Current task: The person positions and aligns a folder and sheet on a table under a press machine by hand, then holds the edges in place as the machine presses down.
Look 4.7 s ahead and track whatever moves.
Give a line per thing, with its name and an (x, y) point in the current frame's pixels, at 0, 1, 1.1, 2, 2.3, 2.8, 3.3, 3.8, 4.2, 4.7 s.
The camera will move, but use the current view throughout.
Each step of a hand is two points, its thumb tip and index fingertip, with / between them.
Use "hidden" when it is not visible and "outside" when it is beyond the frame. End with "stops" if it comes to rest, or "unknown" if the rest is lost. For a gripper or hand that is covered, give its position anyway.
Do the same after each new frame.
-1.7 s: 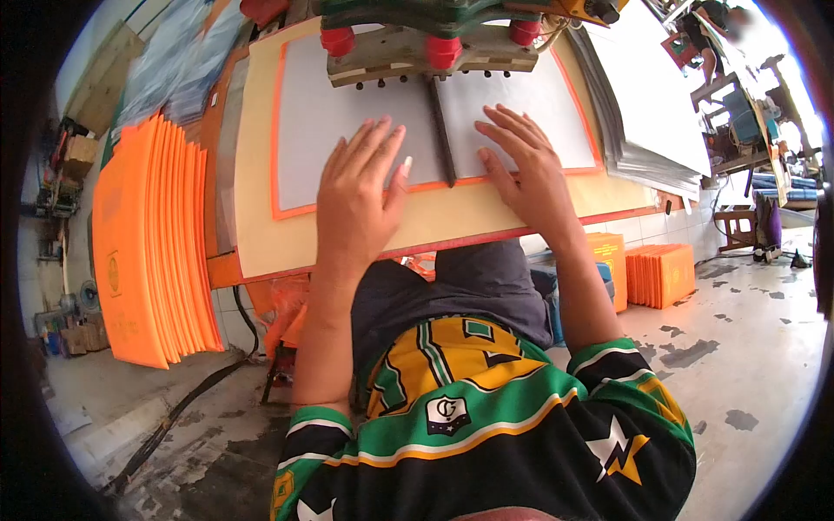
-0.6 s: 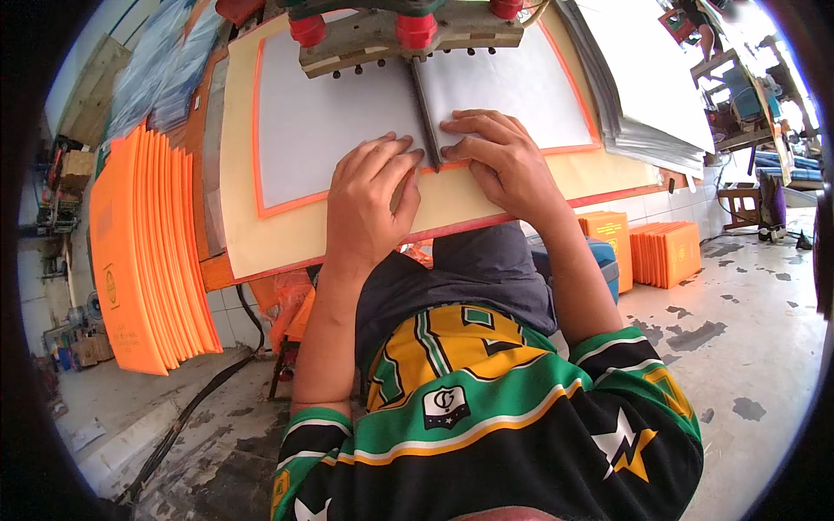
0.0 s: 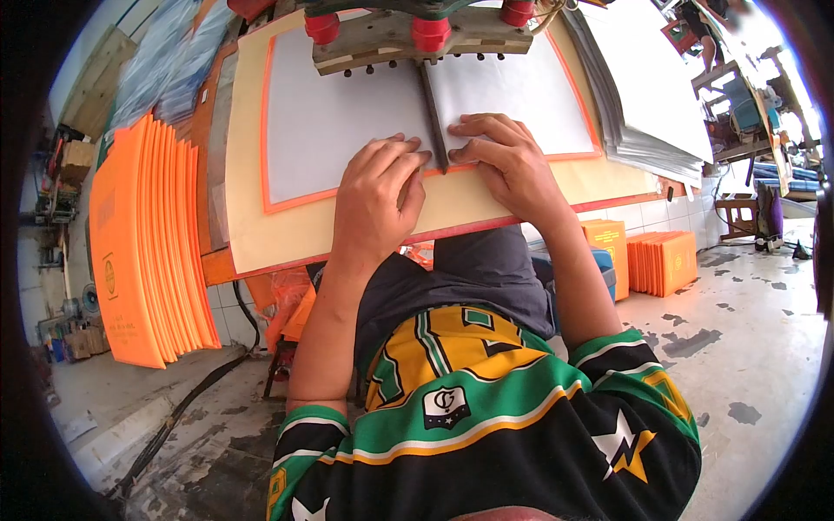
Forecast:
left hand: (412, 174)/(423, 155) (411, 176)/(418, 156) (414, 177)/(418, 156) (419, 181)/(416, 164) (408, 191)/(417, 175) (398, 197)/(422, 172) (406, 198)/(427, 172) (406, 198)/(428, 168) (406, 195)/(429, 166) (400, 194)/(429, 166)
right hand: (478, 160)/(462, 158) (484, 161)/(462, 152) (482, 162)/(460, 150) (479, 157)/(472, 147) (486, 175)/(475, 168) (488, 176)/(474, 169) (487, 176)/(472, 167) (490, 173)/(471, 164) (470, 166)/(463, 143) (467, 165)/(465, 151)

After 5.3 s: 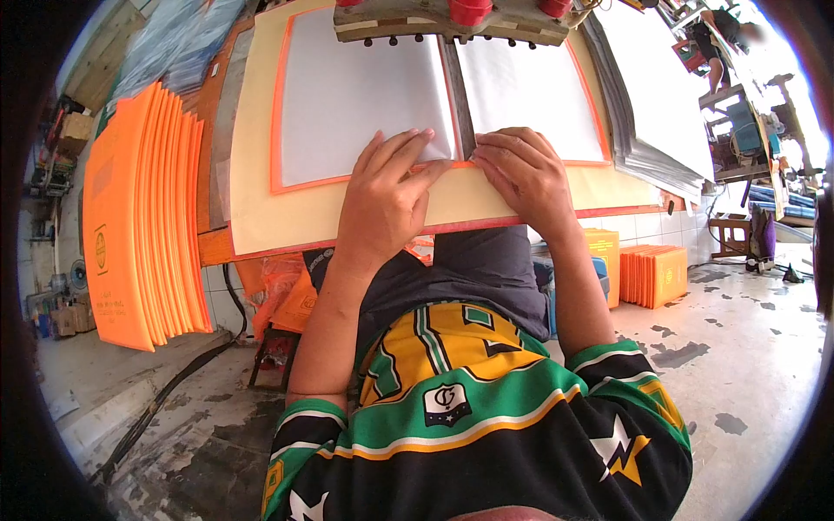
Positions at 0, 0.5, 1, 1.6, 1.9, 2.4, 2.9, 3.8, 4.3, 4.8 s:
left hand: (417, 181)/(443, 159) (421, 181)/(444, 160) (421, 178)/(446, 158) (416, 180)/(441, 157) (420, 183)/(443, 158) (408, 177)/(434, 159) (408, 174)/(434, 158) (382, 199)/(408, 164) (329, 204)/(342, 171) (327, 205)/(340, 172)
right hand: (482, 165)/(482, 150) (484, 164)/(481, 149) (481, 159)/(485, 147) (483, 161)/(484, 148) (492, 173)/(483, 161) (515, 151)/(512, 153) (517, 150)/(515, 154) (540, 185)/(527, 159) (570, 180)/(557, 154) (572, 179)/(557, 154)

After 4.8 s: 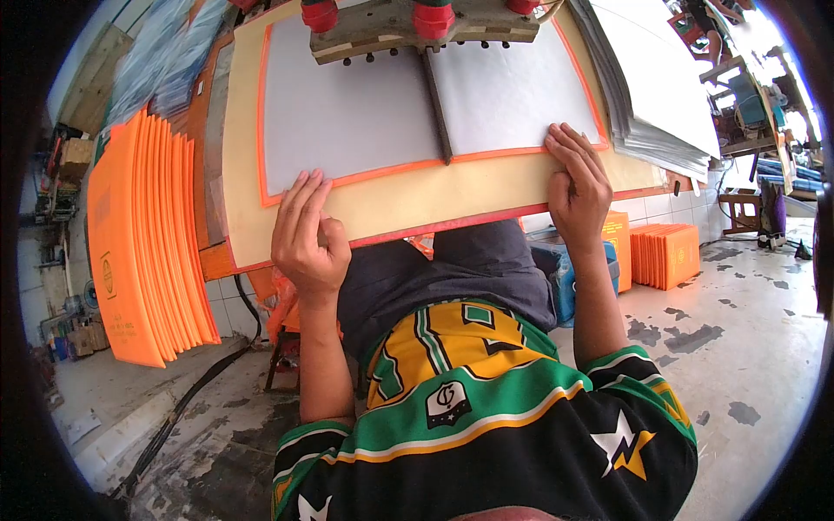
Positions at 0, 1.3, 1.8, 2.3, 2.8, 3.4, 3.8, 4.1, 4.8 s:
left hand: (316, 213)/(326, 179) (315, 215)/(326, 177) (314, 215)/(326, 177) (314, 215)/(326, 177) (346, 198)/(350, 159) (394, 175)/(379, 127) stops

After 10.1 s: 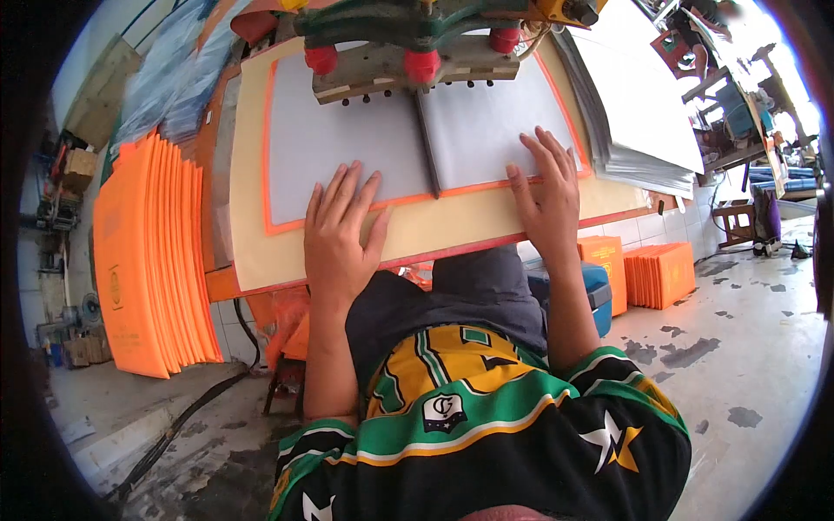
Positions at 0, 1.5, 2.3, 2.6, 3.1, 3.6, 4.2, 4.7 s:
left hand: (383, 212)/(373, 173) (272, 186)/(253, 171) (267, 180)/(255, 162) (271, 181)/(264, 161) stops
right hand: (508, 168)/(521, 140) (570, 143)/(588, 126) (576, 136)/(581, 123) stops

